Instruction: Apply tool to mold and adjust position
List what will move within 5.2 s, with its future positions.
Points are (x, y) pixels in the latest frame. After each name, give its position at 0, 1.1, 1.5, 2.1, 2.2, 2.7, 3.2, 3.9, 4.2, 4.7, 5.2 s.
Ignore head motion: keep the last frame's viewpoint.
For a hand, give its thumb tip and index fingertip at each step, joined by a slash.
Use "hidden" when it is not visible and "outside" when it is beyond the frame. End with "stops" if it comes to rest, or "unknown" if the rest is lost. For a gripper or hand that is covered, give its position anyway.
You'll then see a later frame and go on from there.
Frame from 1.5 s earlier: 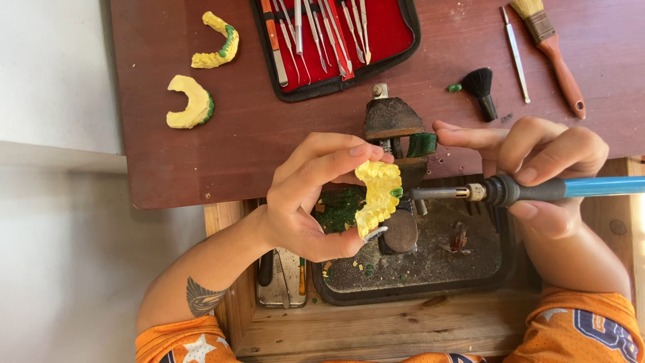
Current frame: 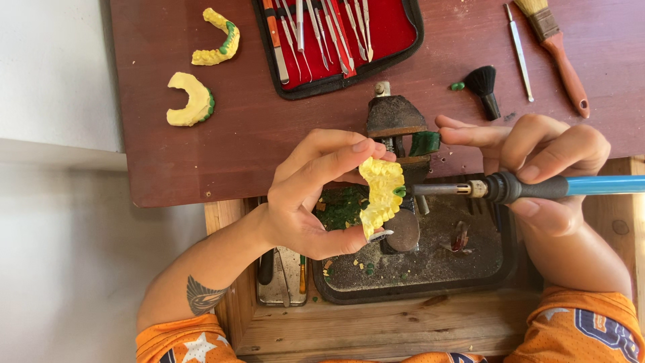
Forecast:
yellow dental mold with green wax spot: (384, 195) (385, 194) (384, 194) (384, 194) (385, 194) (385, 195) (384, 194) (389, 199) (392, 203) (391, 206) (387, 207)
blue-handled soldering iron: (532, 187) (534, 185) (535, 185) (535, 185) (535, 186) (537, 184) (534, 186) (541, 181) (545, 177) (563, 162) (576, 120)
left hand: (368, 230)/(362, 151) (367, 230)/(364, 152) (371, 227)/(365, 153) (370, 230)/(364, 153) (371, 228)/(365, 152) (370, 225)/(364, 151) (367, 230)/(365, 149) (374, 232)/(374, 178) (386, 217)/(386, 205) (385, 219)/(385, 207) (375, 244)/(365, 168)
right hand: (519, 198)/(531, 177) (520, 199)/(535, 175) (521, 198)/(534, 176) (521, 198)/(534, 177) (519, 198)/(534, 177) (523, 200)/(533, 176) (518, 198)/(533, 177) (527, 190)/(538, 175) (534, 183)/(540, 171) (559, 173)/(557, 149) (575, 125)/(566, 105)

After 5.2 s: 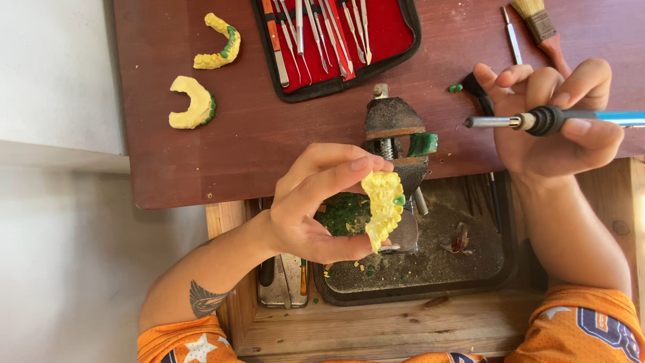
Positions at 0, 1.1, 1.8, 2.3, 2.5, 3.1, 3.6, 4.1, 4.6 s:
blue-handled soldering iron: (572, 120) (553, 122) (551, 122) (551, 122) (552, 122) (552, 122) (565, 135) (532, 168) (531, 169)
left hand: (373, 243)/(363, 168) (362, 204)/(362, 181) (365, 214)/(377, 203) (369, 217)/(380, 210) (368, 218)/(379, 211) (363, 213)/(376, 200) (369, 216)/(376, 207) (363, 210)/(372, 196) (368, 217)/(373, 214)
right hand: (571, 125)/(562, 105) (552, 129)/(546, 109) (552, 128)/(544, 108) (553, 127)/(547, 107) (553, 128)/(544, 107) (553, 128)/(544, 107) (564, 143)/(555, 121) (521, 183)/(531, 162) (524, 182)/(527, 160)

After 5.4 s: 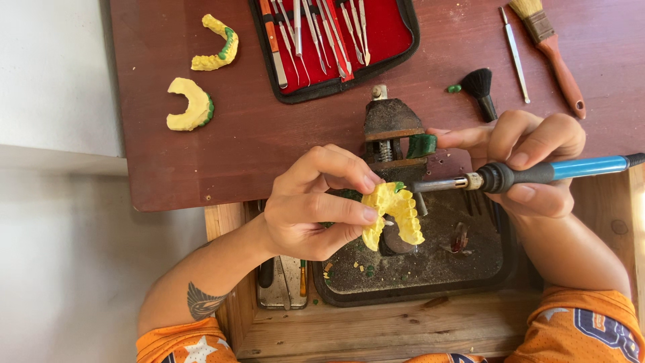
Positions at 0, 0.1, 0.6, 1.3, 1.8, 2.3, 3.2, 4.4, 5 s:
blue-handled soldering iron: (527, 173) (527, 173) (526, 172) (526, 170) (529, 169) (527, 170) (528, 168) (554, 124) (550, 125)
left hand: (367, 218)/(370, 214) (366, 219)/(371, 216) (367, 219)/(370, 216) (366, 219)/(371, 216) (366, 218)/(371, 217) (367, 221)/(372, 218) (367, 220)/(372, 219) (360, 219)/(358, 190) (366, 216)/(368, 204)
right hand: (512, 185)/(523, 167) (513, 185)/(523, 167) (513, 185)/(522, 165) (516, 183)/(522, 164) (520, 183)/(526, 162) (516, 183)/(522, 164) (519, 181)/(525, 163) (553, 131)/(551, 111) (549, 129)/(548, 111)

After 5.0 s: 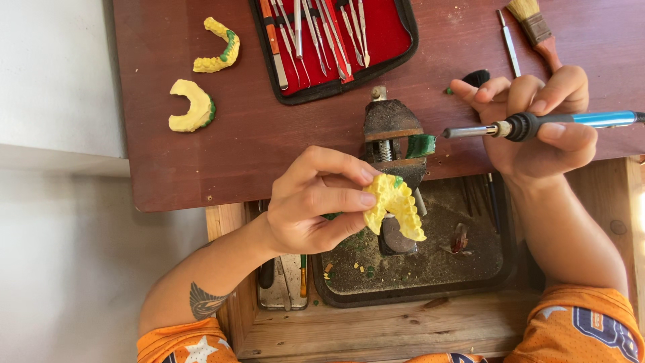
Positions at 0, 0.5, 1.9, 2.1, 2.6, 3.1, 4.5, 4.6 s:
blue-handled soldering iron: (546, 125) (546, 124) (524, 173) stops
left hand: (365, 214)/(368, 202) (366, 215)/(368, 199) (368, 213)/(373, 202) (365, 213)/(373, 199) (363, 215)/(370, 201) (360, 194)/(367, 158) (360, 203)/(364, 173) (360, 203)/(364, 173)
right hand: (546, 129)/(545, 111) (546, 129)/(540, 111) (513, 183)/(521, 163) stops

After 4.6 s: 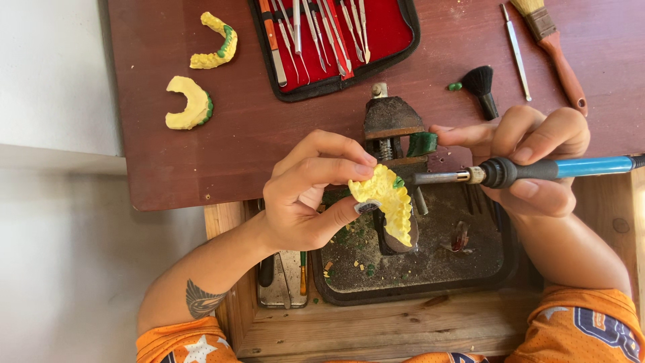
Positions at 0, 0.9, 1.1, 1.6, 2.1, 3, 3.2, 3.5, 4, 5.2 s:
blue-handled soldering iron: (528, 170) (528, 168) (528, 169) (530, 166) (530, 166) (554, 126) (553, 126) (549, 127) stops
left hand: (360, 204)/(364, 173) (358, 205)/(359, 174) (357, 204)/(361, 174) (357, 206)/(361, 175) (358, 206)/(359, 175) (360, 209)/(371, 198) (356, 207)/(363, 183) (356, 201)/(363, 180) (371, 216)/(366, 191) (373, 219)/(376, 196)
right hand: (520, 184)/(528, 161) (519, 180)/(530, 160) (520, 180)/(528, 159) (523, 178)/(528, 157) (520, 177)/(529, 156) (557, 132)/(550, 111) (556, 131)/(548, 110) (551, 135)/(543, 113) stops

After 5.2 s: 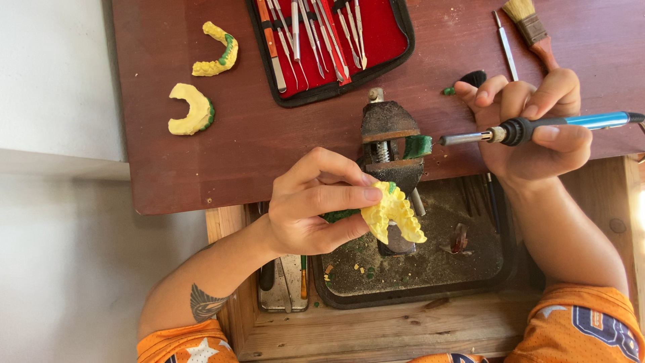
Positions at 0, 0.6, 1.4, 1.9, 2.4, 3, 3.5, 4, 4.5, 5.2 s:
blue-handled soldering iron: (538, 128) (540, 128) (517, 179) (516, 181) (520, 178) stops
left hand: (371, 219)/(373, 196) (369, 220)/(370, 197) (382, 222)/(367, 206) (373, 221)/(369, 209) (355, 213)/(364, 179) (356, 212)/(367, 174) (364, 212)/(363, 191) (368, 223)/(368, 210) stops
right hand: (541, 136)/(533, 115) (541, 135)/(535, 114) (508, 195)/(515, 171) (508, 195)/(515, 173) (509, 193)/(516, 170) (509, 197)/(513, 172) (509, 187)/(518, 169) (513, 184)/(519, 167) stops

